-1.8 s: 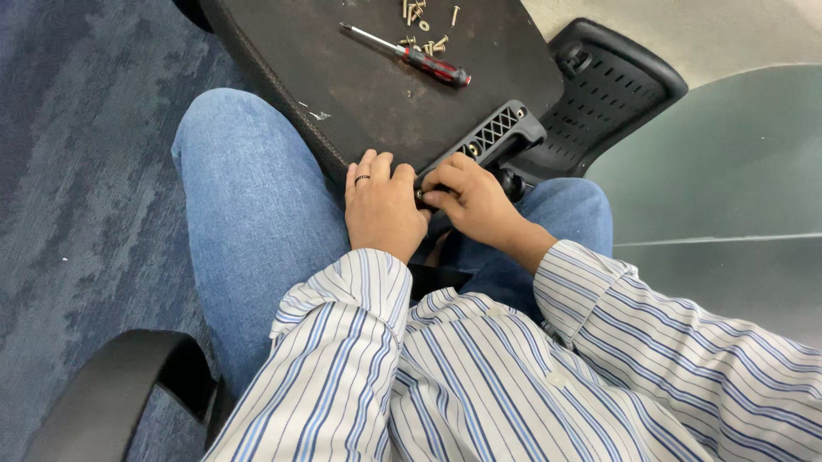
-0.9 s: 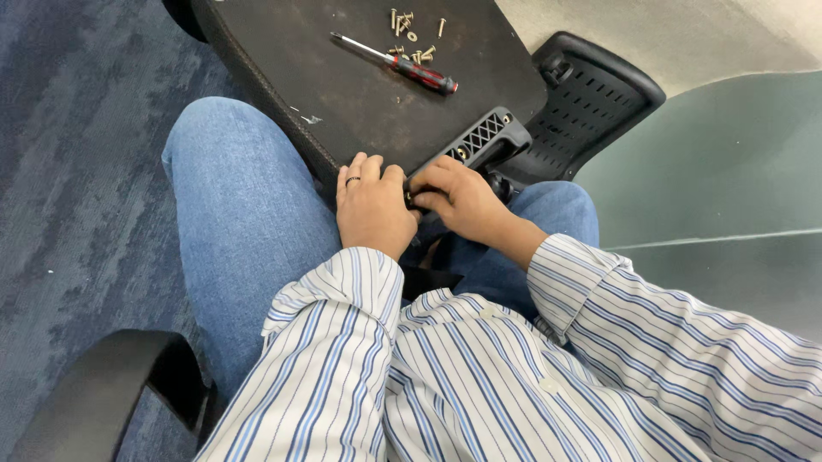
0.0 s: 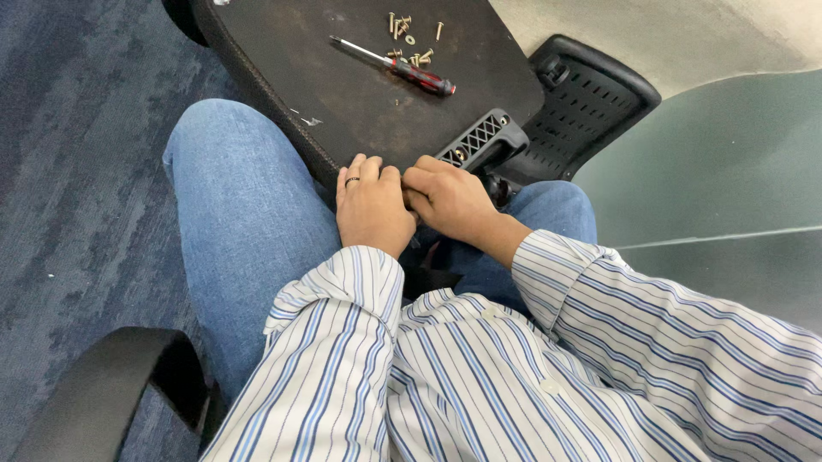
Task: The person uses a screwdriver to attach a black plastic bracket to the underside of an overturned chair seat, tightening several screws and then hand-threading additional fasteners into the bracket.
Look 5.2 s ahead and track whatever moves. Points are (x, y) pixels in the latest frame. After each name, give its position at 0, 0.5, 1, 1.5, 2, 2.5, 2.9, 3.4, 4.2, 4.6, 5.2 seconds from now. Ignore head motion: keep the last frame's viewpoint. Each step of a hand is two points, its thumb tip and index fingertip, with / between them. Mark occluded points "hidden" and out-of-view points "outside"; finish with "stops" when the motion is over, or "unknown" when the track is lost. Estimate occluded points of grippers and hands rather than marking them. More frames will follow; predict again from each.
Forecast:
brass screw: hidden hidden hidden hidden hidden hidden hidden (449, 59) (446, 77) (456, 80) (471, 85)
left hand: (409, 204)/(397, 175) (412, 210)/(395, 176) (412, 210)/(396, 178) (411, 209)/(393, 177) (409, 208)/(393, 182) (405, 209)/(396, 181) (423, 218)/(411, 165) (429, 214)/(419, 160) (430, 224)/(417, 166) (422, 191)/(423, 151) (431, 181)/(437, 154)
right hand: (410, 196)/(413, 192) (415, 197)/(415, 189) (416, 197)/(413, 190) (413, 196)/(408, 190) (413, 196)/(409, 191) (412, 180)/(409, 166) (433, 55)/(433, 51) (446, 31)/outside (453, 80)/(451, 71) (459, 83)/(456, 69) (474, 79)/(472, 81)

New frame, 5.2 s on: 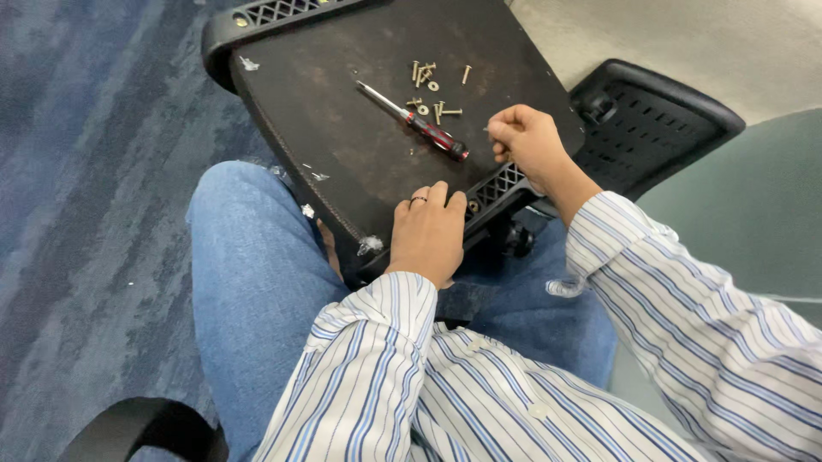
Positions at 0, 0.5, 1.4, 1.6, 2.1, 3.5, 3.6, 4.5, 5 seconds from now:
brass screw: (487, 130) (482, 195) (485, 207) (486, 208) (474, 215) (463, 209) (463, 208) stops
left hand: (449, 229)/(453, 203) (448, 246)/(450, 202) (457, 246)/(442, 215) (457, 250)/(443, 209) (456, 252)/(443, 204) (456, 254)/(454, 213) stops
right hand: (488, 126)/(487, 127) (493, 190)/(491, 190) (497, 201)/(494, 199) (497, 202)/(493, 200) (484, 208)/(480, 208) (473, 211)/(474, 202) (469, 213)/(471, 205) (473, 200)/(470, 195) (468, 200)/(467, 195)

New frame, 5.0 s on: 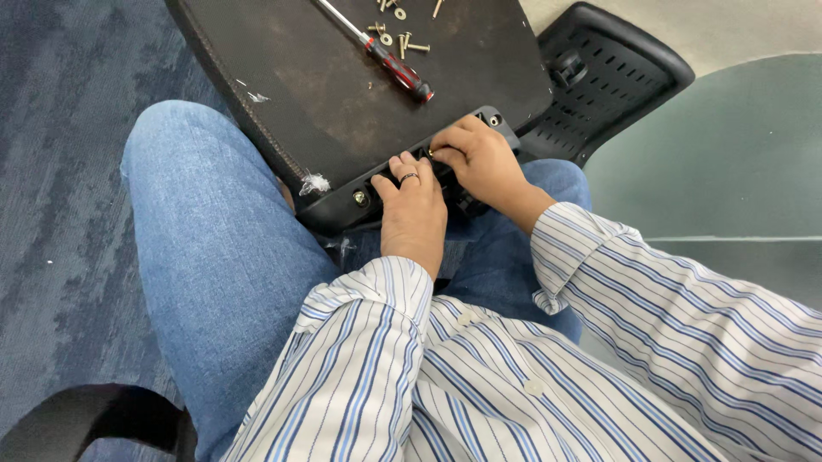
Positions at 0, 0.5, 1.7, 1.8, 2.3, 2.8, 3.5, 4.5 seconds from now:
brass screw: (430, 154) (432, 154) (444, 166) (445, 167) hidden hidden (444, 166) (447, 167)
left hand: (427, 210)/(425, 162) (427, 203)/(422, 165) (425, 242)/(428, 192) (427, 236)/(428, 194) (431, 213)/(430, 193) (432, 234)/(433, 192) (430, 236)/(432, 190) (432, 217)/(431, 191)
right hand: (438, 152)/(436, 146) (440, 155)/(438, 151) (447, 162)/(457, 163) (450, 163)/(456, 162) (447, 170)/(457, 168) (444, 172)/(449, 170) (461, 174)/(445, 164) (452, 170)/(452, 167)

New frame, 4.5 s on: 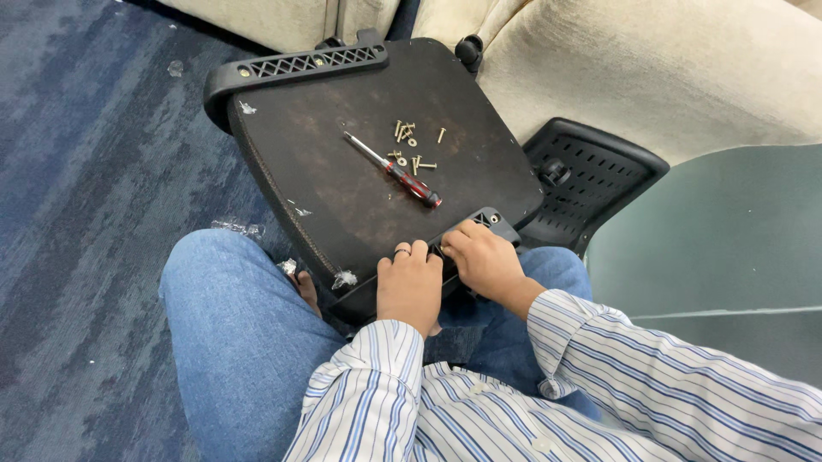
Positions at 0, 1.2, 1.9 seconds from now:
left hand: (432, 293)/(430, 269) (432, 278)/(431, 267) (426, 311)/(427, 271)

